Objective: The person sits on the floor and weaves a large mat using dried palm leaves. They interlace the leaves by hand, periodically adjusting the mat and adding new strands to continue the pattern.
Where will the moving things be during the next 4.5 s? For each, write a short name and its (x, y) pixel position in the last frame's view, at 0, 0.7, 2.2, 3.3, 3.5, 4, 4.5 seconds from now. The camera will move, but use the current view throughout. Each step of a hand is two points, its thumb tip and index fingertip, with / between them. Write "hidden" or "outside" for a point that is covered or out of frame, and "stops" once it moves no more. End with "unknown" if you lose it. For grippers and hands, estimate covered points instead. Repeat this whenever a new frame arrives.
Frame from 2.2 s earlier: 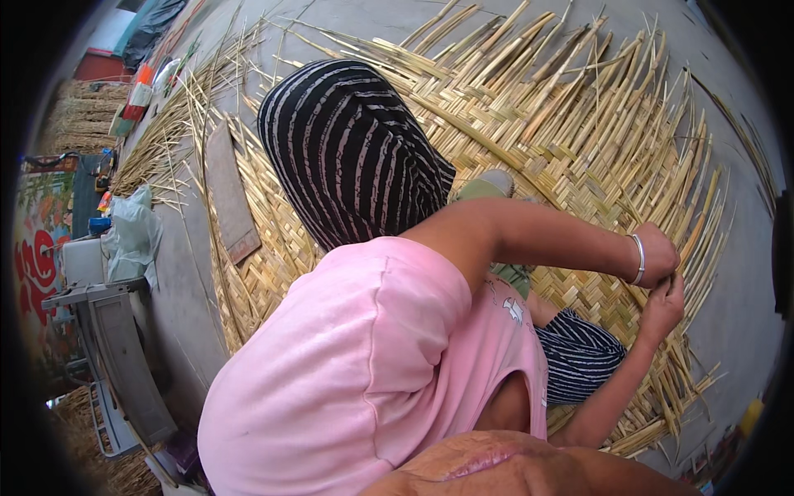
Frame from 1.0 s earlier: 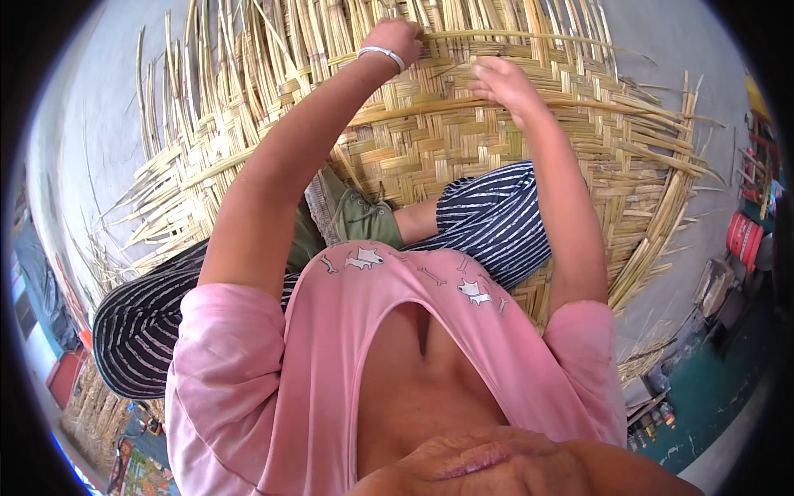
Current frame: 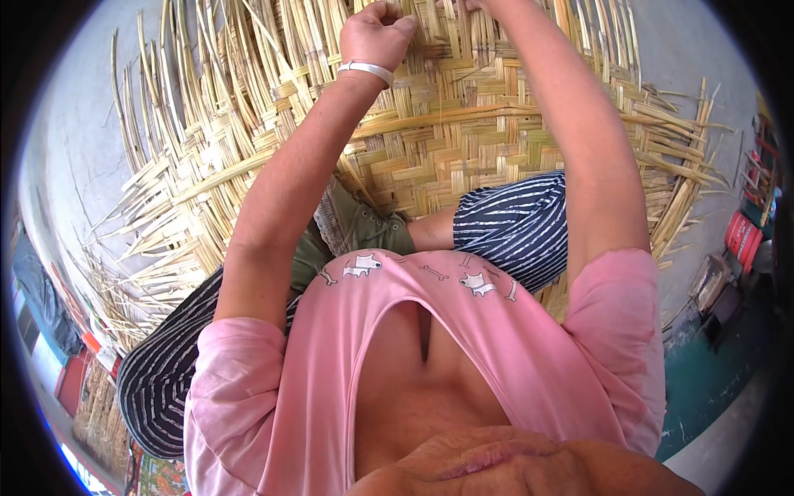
narrow dried palm strip: hidden hidden hidden (548, 45) (557, 47) (551, 29) (581, 38)
left hand: (410, 20)/(407, 22) (409, 19)/(404, 21) (416, 56)/(417, 35) (401, 56)/(377, 16) (403, 49)/(385, 16) (397, 51)/(379, 16) (497, 33)/(480, 20)
right hand: outside outside (476, 23)/(479, 21) (568, 48)/(579, 39) (530, 44)/(532, 43) (557, 27)/(553, 26) (611, 38)/(606, 33)

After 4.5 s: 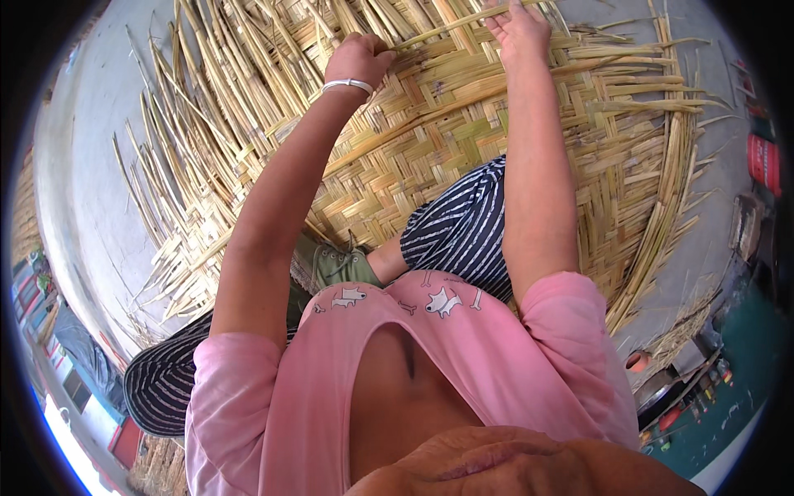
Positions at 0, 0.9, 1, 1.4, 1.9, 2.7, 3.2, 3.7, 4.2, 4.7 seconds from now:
narrow dried palm strip: (478, 17) (413, 15) (406, 15) (376, 18) (379, 22) hidden hidden (407, 28) (534, 5) (519, 13)
left hand: (394, 55)/(380, 50) (385, 52)/(375, 58) (386, 52)/(377, 58) (387, 55)/(380, 58) (388, 54)/(380, 57) (385, 54)/(375, 53) (382, 52)/(368, 51) (394, 56)/(390, 52) (395, 56)/(391, 54) (464, 36)/(455, 23)
right hand: (513, 1)/outside (461, 2)/outside (466, 5)/(469, 2) outside outside (418, 1)/outside outside outside (482, 25)/(474, 19) (535, 26)/(533, 17)

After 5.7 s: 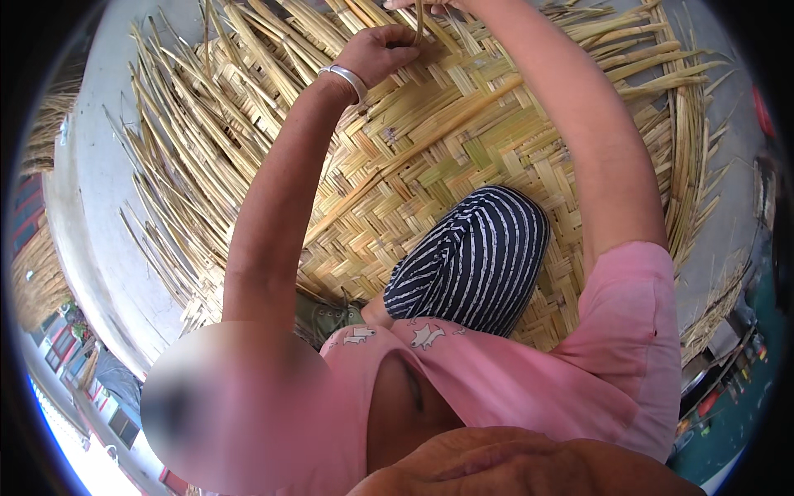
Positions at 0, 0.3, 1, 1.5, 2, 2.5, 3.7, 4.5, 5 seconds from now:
narrow dried palm strip: (419, 15) (448, 9) (477, 15) (494, 20) (513, 23) (513, 23) hidden hidden hidden
left hand: (419, 51)/(414, 41) (425, 48)/(411, 38) (418, 39)/(409, 33) (436, 32)/(423, 30) (423, 22)/(418, 19) (401, 20)/(388, 11) (439, 86)/(419, 51) (446, 89)/(432, 55) (441, 93)/(432, 65)
right hand: (397, 5)/(404, 7) (399, 10)/(403, 6) (408, 5)/(416, 3) (482, 30)/(481, 19) (498, 45)/(489, 28) (500, 44)/(494, 27) (480, 23)/(483, 21) (481, 29)/(488, 24) (470, 29)/(472, 30)

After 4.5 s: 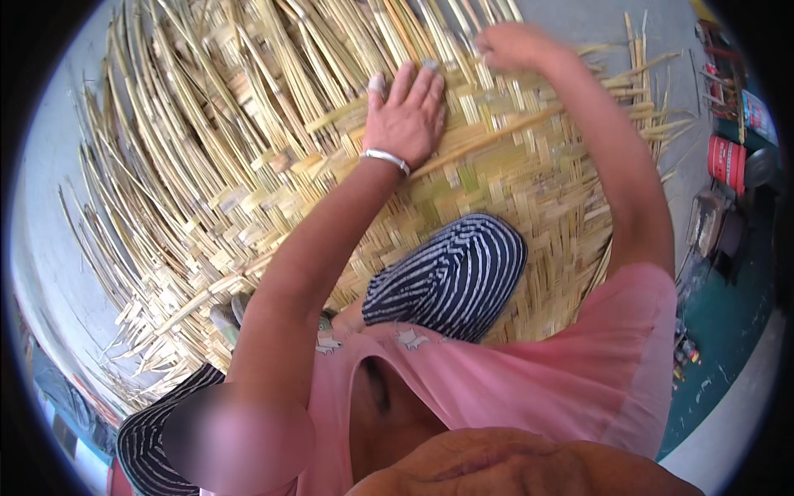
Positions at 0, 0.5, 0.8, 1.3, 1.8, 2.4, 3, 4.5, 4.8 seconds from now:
thin pale palm strip: hidden hidden (600, 97) (579, 125) (415, 195) (268, 298) (84, 312) (179, 290) (76, 243)
left hand: (446, 111)/(441, 76) (438, 113)/(435, 84) (435, 109)/(435, 80) (392, 190)/(392, 165) (364, 222)/(358, 208) (139, 308)/(133, 292) (195, 293)/(188, 286) (136, 289)/(135, 283) (136, 278)/(141, 274)
right hand: (490, 62)/(496, 58) (479, 59)/(477, 58) (454, 80)/(450, 74) (453, 159)/(462, 142) (468, 190)/(478, 175) (262, 240)/(278, 215) (139, 271)/(145, 261) (145, 158)/(160, 154) (181, 176)/(196, 173)

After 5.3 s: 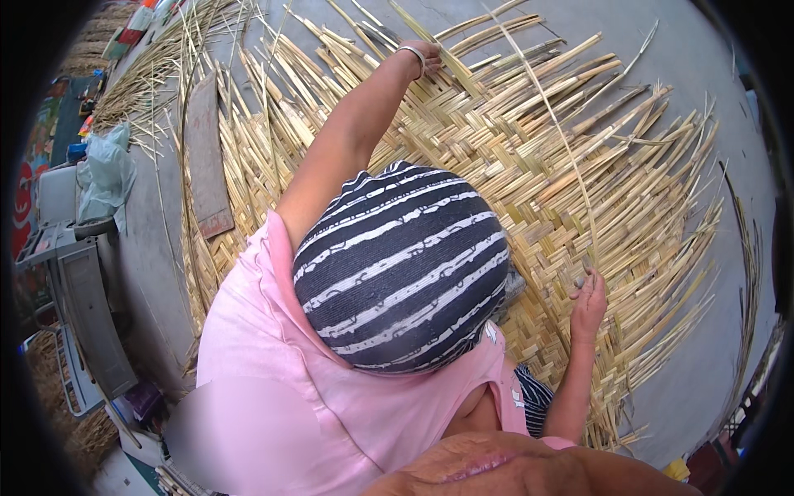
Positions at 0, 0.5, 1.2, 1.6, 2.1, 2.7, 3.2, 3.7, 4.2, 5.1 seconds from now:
thin pale palm strip: (557, 128) (523, 185) (543, 181) (543, 181) hidden hidden hidden hidden hidden hidden
broad yellow-green palm strip: (447, 57) (451, 51) (497, 71) (602, 106) (676, 174) (632, 152) (568, 223) (548, 256) (550, 287) (551, 318)
left hand: (438, 44)/(438, 48) (409, 0)/(412, 3) outside/(474, 0) (527, 87)/(527, 89) (515, 85)/(516, 97) (510, 100)/(508, 110) (506, 66)/(507, 22) (530, 208)/(530, 211) (528, 233)/(525, 233) (523, 237)/(515, 229)
right hand: (589, 280)/(588, 271) (591, 355)/(593, 342) (592, 223)/(602, 204) (558, 79)/(548, 75) (537, 96)/(533, 92) (546, 105)/(539, 101) (513, 186)/(505, 175) (525, 242)/(516, 233) (521, 263)/(512, 254) (490, 299)/(488, 297)

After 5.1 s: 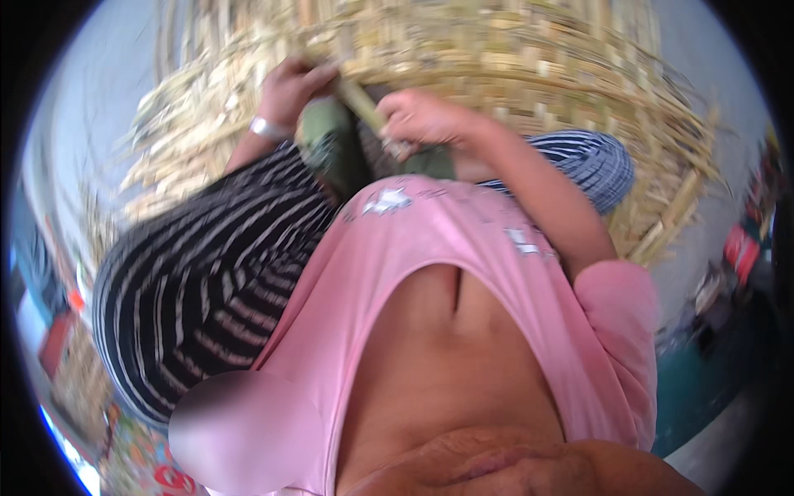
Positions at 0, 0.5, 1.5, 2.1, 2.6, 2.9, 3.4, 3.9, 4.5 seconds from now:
broad yellow-green palm strip: (347, 89) (316, 27) (453, 9) (587, 7) (567, 1) (569, 0) (615, 24) (629, 57) (622, 48)
left hand: (332, 67)/(327, 72) (332, 40)/(333, 38) outside (558, 24)/(544, 22) (551, 9)/(549, 21) (558, 11)/(557, 25) (599, 33)/(593, 31) (609, 76)/(615, 65) (606, 71)/(616, 53)
right hand: (378, 135)/(380, 134) (386, 135)/(398, 140) (449, 73)/(442, 69) (570, 9)/(560, 11) (557, 4)/(548, 3) (560, 5)/(553, 6) (618, 25)/(612, 23) (640, 54)/(635, 54) (625, 41)/(620, 43)

